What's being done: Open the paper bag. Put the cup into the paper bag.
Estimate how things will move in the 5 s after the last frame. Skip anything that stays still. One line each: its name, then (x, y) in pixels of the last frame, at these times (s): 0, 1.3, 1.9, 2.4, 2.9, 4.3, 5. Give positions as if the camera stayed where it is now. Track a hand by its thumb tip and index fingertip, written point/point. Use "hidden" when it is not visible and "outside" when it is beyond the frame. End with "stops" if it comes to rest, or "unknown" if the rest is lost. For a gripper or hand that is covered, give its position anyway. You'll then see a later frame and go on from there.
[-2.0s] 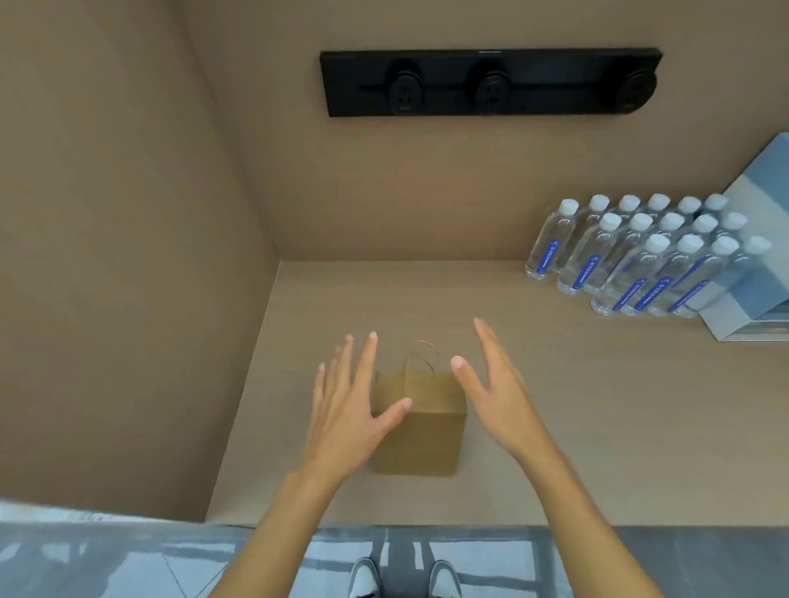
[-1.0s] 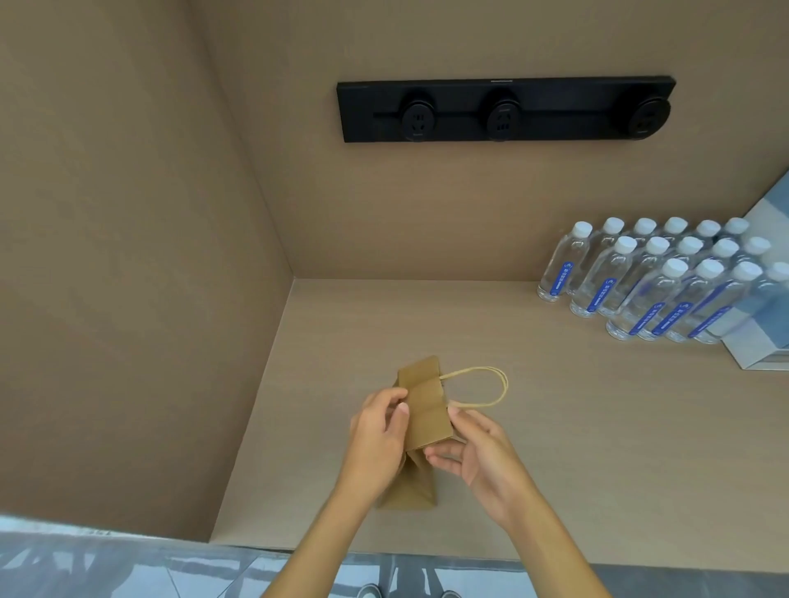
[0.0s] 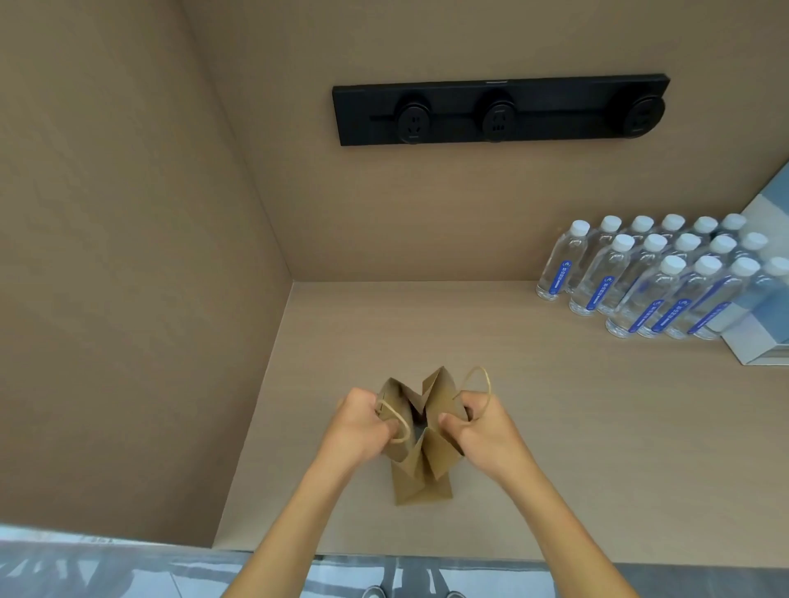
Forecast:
brown paper bag: (422, 441) (421, 445) (435, 433) (439, 440) (446, 436) (452, 432) (467, 440)
white and blue paper cup: hidden (416, 427) (416, 427) (416, 427) (416, 427) hidden (456, 466)
white napkin: hidden (421, 447) (421, 447) (421, 447) (421, 447) hidden (448, 473)
left hand: (386, 431)/(383, 431) (370, 419)/(381, 404) (437, 493)/(469, 480) (381, 450)/(406, 408) (399, 469)/(445, 395) (418, 472)/(438, 390) (427, 472)/(445, 388)
right hand: (442, 414)/(466, 427) (465, 437)/(454, 403) (462, 455)/(482, 382) (499, 509)/(457, 475) (478, 430)/(473, 422) (452, 465)/(453, 468) (446, 465)/(444, 470)

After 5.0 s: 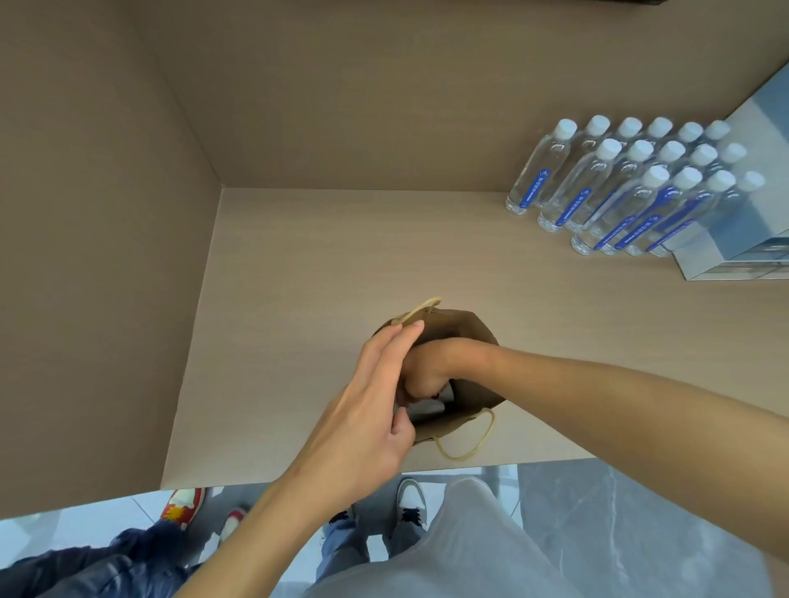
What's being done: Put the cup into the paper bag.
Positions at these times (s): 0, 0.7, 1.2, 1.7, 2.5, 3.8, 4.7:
white and blue paper cup: (432, 401) (430, 405) (419, 397) (421, 396) (425, 395) (451, 394) (423, 396)
white napkin: (423, 409) (407, 414) (412, 397) (414, 398) (416, 401) (426, 382) (426, 382)
left hand: (401, 411)/(423, 321) (396, 406)/(420, 318) (390, 409)/(412, 321) (394, 413)/(420, 323) (403, 410)/(433, 317) (408, 406)/(440, 320) (413, 399)/(429, 311)
right hand: (415, 395)/(412, 398) (383, 379)/(370, 385) (404, 387)/(395, 386) (386, 404)/(381, 398) (436, 388)/(444, 382) (437, 364)/(425, 350) (463, 343)/(432, 332)

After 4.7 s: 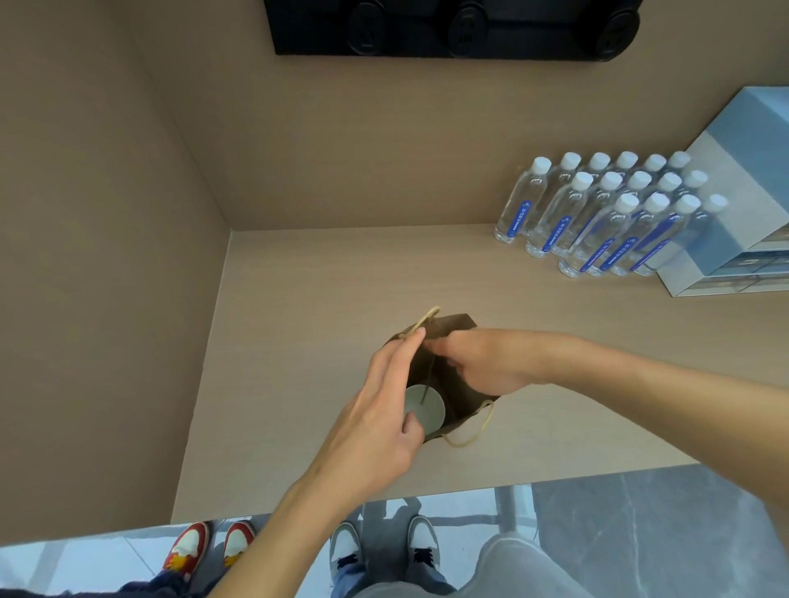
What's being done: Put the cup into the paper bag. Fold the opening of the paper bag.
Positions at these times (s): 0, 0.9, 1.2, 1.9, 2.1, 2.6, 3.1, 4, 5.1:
brown paper bag: (445, 380) (438, 375) (442, 374) (441, 363) (447, 374) (448, 359) (428, 370) (408, 401) (395, 398)
white and blue paper cup: (423, 408) (421, 414) (423, 407) (427, 392) (429, 380) (429, 380) (429, 380) hidden hidden
thin dark stirring straw: (428, 381) (418, 404) (415, 410) (422, 396) (432, 381) (437, 362) (437, 362) hidden hidden
left hand: (414, 413)/(423, 328) (415, 418)/(417, 331) (415, 417)/(415, 331) (413, 408)/(422, 324) (409, 401)/(415, 312) (430, 404)/(430, 332) (418, 416)/(380, 324) (353, 392)/(379, 362) (367, 386)/(370, 374)
right hand: (458, 359)/(430, 352) (428, 417)/(412, 392) (422, 388)/(428, 387) (430, 376)/(430, 379) (430, 342)/(413, 355) (494, 408)/(489, 312) (457, 408)/(463, 318) (458, 379)/(434, 357) (428, 379)/(426, 366)

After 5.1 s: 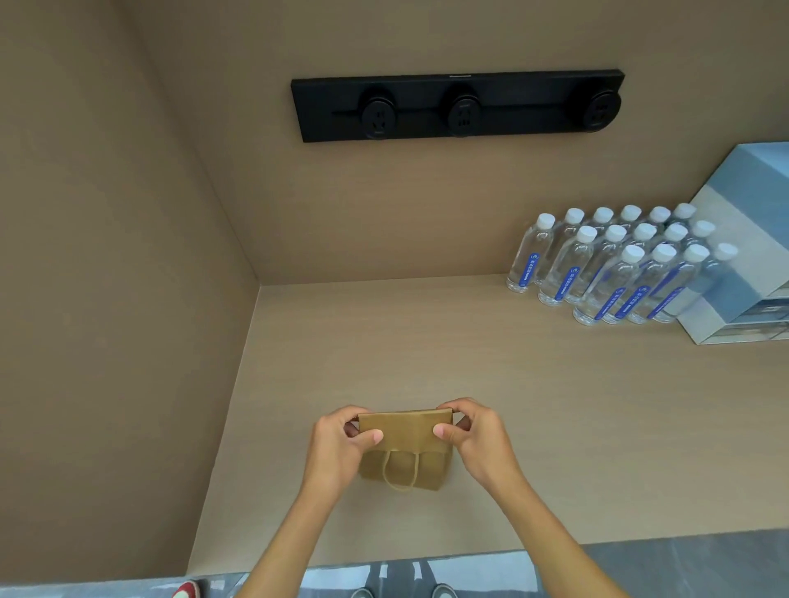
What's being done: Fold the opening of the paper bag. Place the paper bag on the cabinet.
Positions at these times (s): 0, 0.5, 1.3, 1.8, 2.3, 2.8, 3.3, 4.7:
brown paper bag: (406, 449) (411, 442) outside outside outside outside outside outside
left hand: (378, 436)/(381, 424) (379, 423)/(364, 434) outside outside outside outside outside outside
right hand: (438, 429)/(435, 417) (452, 414)/(448, 415) outside unknown

